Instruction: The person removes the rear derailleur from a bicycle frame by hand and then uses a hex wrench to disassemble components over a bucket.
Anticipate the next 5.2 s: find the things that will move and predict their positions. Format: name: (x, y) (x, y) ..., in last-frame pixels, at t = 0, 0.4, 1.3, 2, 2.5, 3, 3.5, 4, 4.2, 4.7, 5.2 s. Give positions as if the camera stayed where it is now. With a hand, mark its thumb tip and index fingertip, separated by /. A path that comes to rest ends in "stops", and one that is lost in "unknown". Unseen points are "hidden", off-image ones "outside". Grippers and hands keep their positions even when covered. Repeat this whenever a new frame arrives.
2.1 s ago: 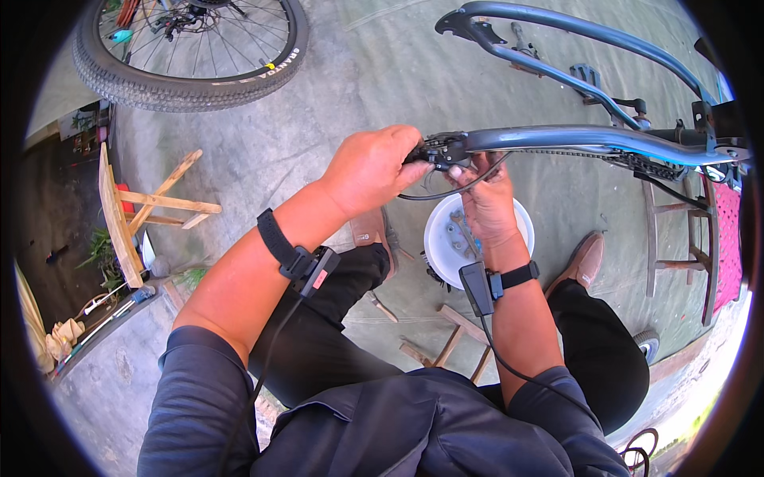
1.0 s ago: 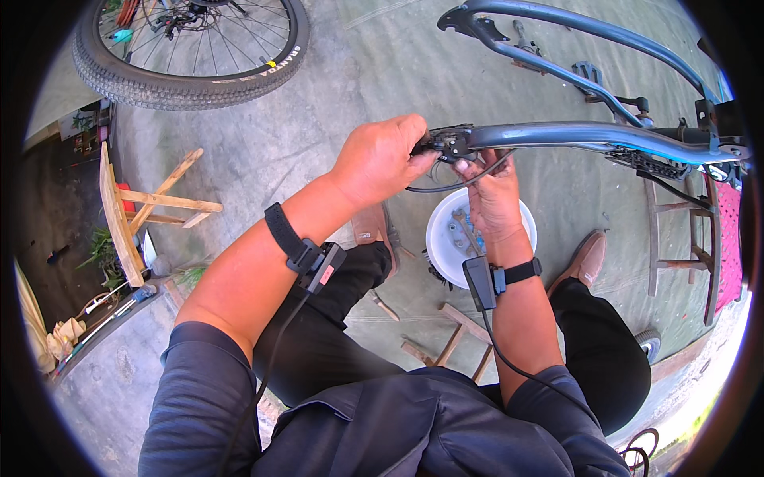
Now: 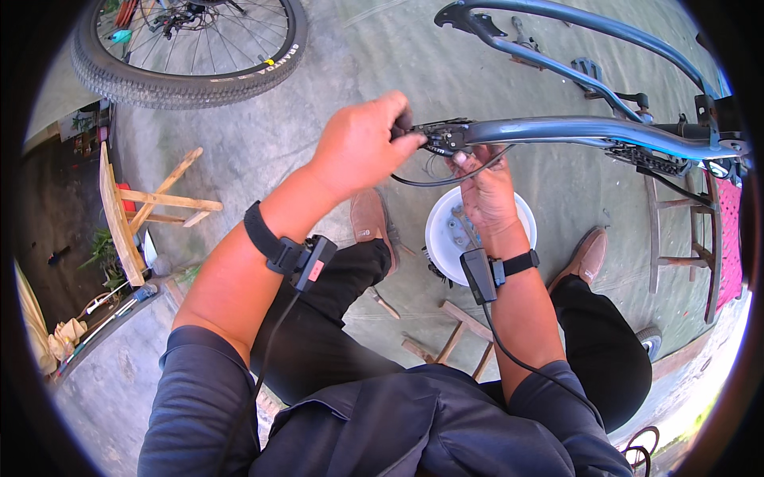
black folding bike multi-tool: (436, 272) (436, 272) (437, 270) (389, 276) (411, 247) (417, 220) (431, 217) (432, 217) (434, 215) (445, 217) (452, 215)
left hand: (416, 138)/(396, 125) (357, 189)/(348, 183) (441, 257)/(440, 244) (371, 290)/(383, 276) (391, 284)/(403, 266) (413, 254)/(420, 247) (430, 253)/(435, 254) (428, 254)/(436, 239) (429, 251)/(437, 238) (439, 247)/(451, 222) (453, 247)/(463, 223)

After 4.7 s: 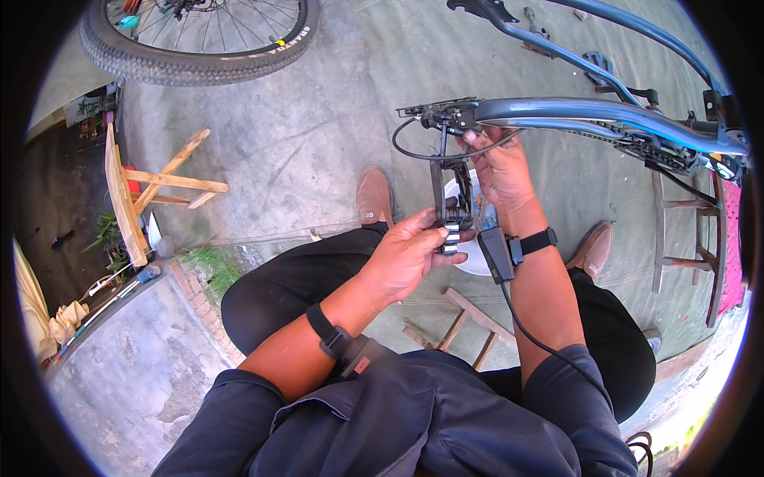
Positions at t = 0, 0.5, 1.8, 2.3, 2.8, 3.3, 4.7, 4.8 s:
black folding bike multi-tool: (452, 198) (460, 196) (461, 201) (452, 189) (448, 176) (446, 174) (467, 192) (467, 192)
black rear derailleur: (444, 117) (445, 117) (414, 130) stops
left hand: (445, 229)/(458, 205) (460, 230)/(470, 206) (447, 165)/(456, 164) (453, 168)/(450, 160) (447, 171)/(433, 155) (442, 165)/(426, 161) (456, 161)/(456, 167) (456, 164)/(461, 175)
right hand: (469, 136)/(481, 109) (469, 139)/(478, 110) (485, 178)/(455, 176) (470, 175)/(457, 162) (428, 185)/(442, 162) (431, 183)/(434, 165) (486, 169)/(457, 172) (482, 168)/(455, 173)

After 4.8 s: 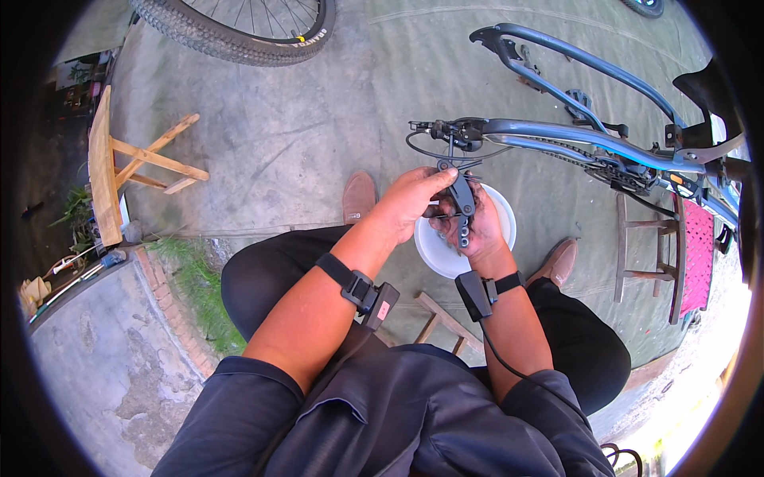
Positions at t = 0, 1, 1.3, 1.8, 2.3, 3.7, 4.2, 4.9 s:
black folding bike multi-tool: (457, 197) (431, 194) (431, 196) (429, 190) (442, 199) (450, 194) stops
left hand: (453, 171)/(454, 182) (444, 180)/(439, 172) (437, 175)/(444, 175) (438, 176)/(441, 173) (455, 188)/(455, 176) (454, 176)/(446, 164) (453, 174)/(453, 168) (450, 175)/(457, 173)
right hand: (471, 178)/(448, 180) (449, 190)/(421, 190) (450, 190)/(417, 197) (434, 199)/(425, 193) (464, 193)/(429, 197) (469, 193)/(438, 200) (473, 186)/(463, 197) (476, 160)/(461, 154)

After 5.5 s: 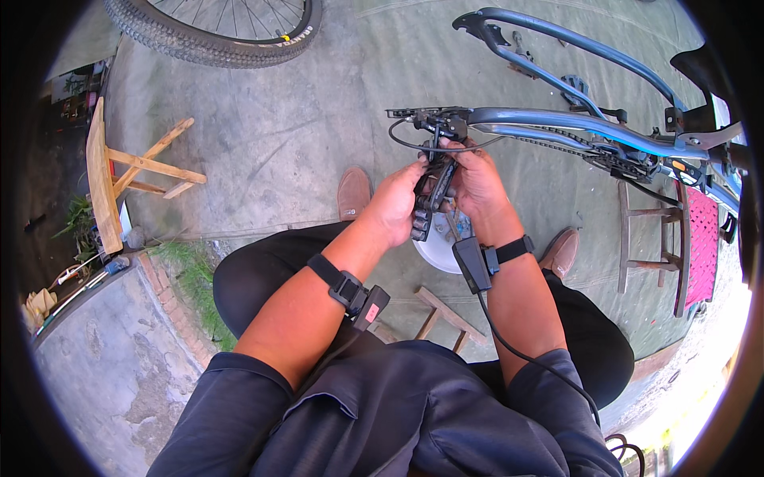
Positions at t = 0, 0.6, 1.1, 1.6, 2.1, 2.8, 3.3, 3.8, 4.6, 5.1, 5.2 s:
black folding bike multi-tool: (432, 192) (431, 200) (433, 218) (429, 212) (425, 206) (429, 209) (420, 214) (434, 239) (489, 384) (496, 403) (491, 404)
left hand: (423, 162)/(446, 170) (433, 189)/(449, 198) (434, 204)/(449, 221) (428, 198)/(443, 215) (422, 195)/(440, 205) (418, 194)/(436, 203) (407, 197)/(437, 215) (423, 217)/(454, 241) (477, 391)/(497, 360) (488, 406)/(493, 372) (484, 412)/(491, 378)
right hand: (444, 143)/(442, 137) (444, 147)/(447, 140) (443, 153)/(450, 136) (438, 155)/(449, 124) (449, 147)/(451, 126) (456, 144)/(456, 130) (470, 146)/(442, 141) (495, 179)/(444, 176) (534, 398)/(519, 376) (493, 426)/(504, 402) (488, 424)/(500, 398)

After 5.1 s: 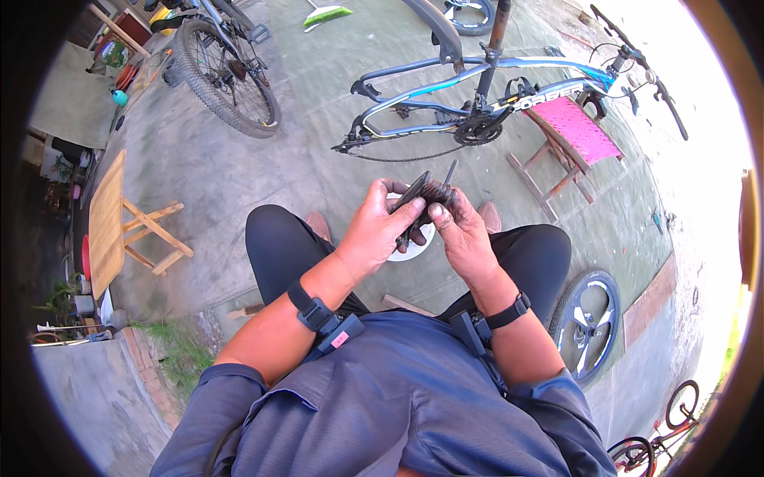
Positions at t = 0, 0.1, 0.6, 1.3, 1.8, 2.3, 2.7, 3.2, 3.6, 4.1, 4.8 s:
black folding bike multi-tool: (423, 200) (420, 204) (407, 220) (387, 228) (383, 213) (348, 191) (398, 174) (517, 154) (508, 184) (603, 331) (704, 296)
left hand: (416, 200)/(413, 195) (416, 204)/(414, 198) (407, 224)/(413, 221) (386, 224)/(394, 236) (382, 205)/(393, 212) (349, 186)/(354, 193) (395, 164)/(399, 165) (474, 153)/(468, 139) (485, 188)/(483, 188) (615, 243)/(596, 240) (694, 212)/(688, 214)
right hand: (431, 212)/(423, 190) (428, 216)/(422, 194) (428, 225)/(415, 209) (393, 206)/(388, 198) (383, 179)/(380, 189) (385, 156)/(386, 167) (396, 155)/(405, 161) (524, 147)/(514, 144) (529, 171)/(521, 173) (609, 321)/(601, 325) (705, 287)/(701, 290)

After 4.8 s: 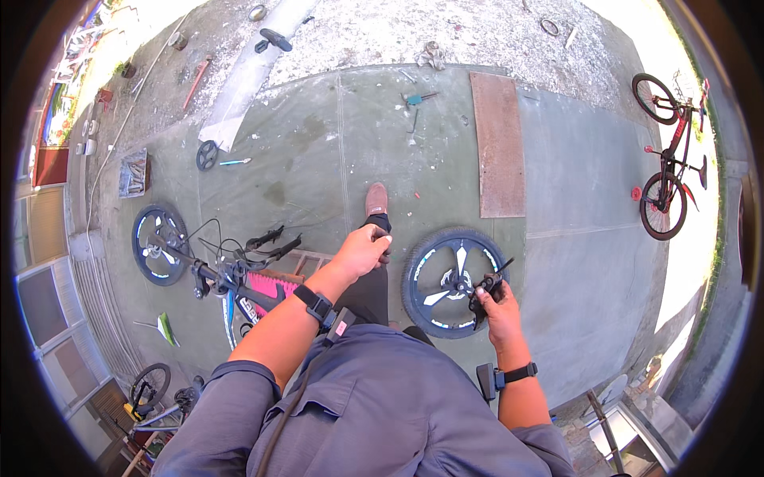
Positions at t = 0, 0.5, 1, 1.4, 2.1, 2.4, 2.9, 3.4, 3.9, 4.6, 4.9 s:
black folding bike multi-tool: (487, 296) (473, 121) (447, 103) (433, 110) (427, 109) (424, 96) (400, 88) (303, 274) (276, 354) (313, 433) (306, 446)
black L-shaped hex key: (414, 122) (414, 122) (414, 122) (418, 123) (406, 126) (394, 132) (380, 190) (309, 375) (304, 440) (358, 464) outside
hex key set in green holder: (414, 100) (414, 100) (414, 100) (415, 100) (408, 97) (387, 84) (335, 138) (274, 350) (279, 418) (345, 465) outside
left hand: (388, 239)/(387, 241) (378, 161)/(374, 167) (412, 138)/(405, 140) (420, 136)/(413, 135) (408, 130)/(408, 134) (400, 141)/(399, 140) (388, 193)/(381, 187) (306, 367)/(297, 360) (285, 434)/(274, 420) (346, 459)/(346, 453) (366, 472)/(371, 469)
right hand: (479, 288)/(484, 276) (467, 130)/(471, 116) (453, 107)/(449, 101) (439, 114)/(435, 108) (422, 111)/(427, 111) (419, 95)/(420, 97) (402, 88)/(383, 106) (261, 257)/(292, 292) (223, 347)/(281, 369) (305, 442)/(320, 430) (299, 451)/(311, 445)

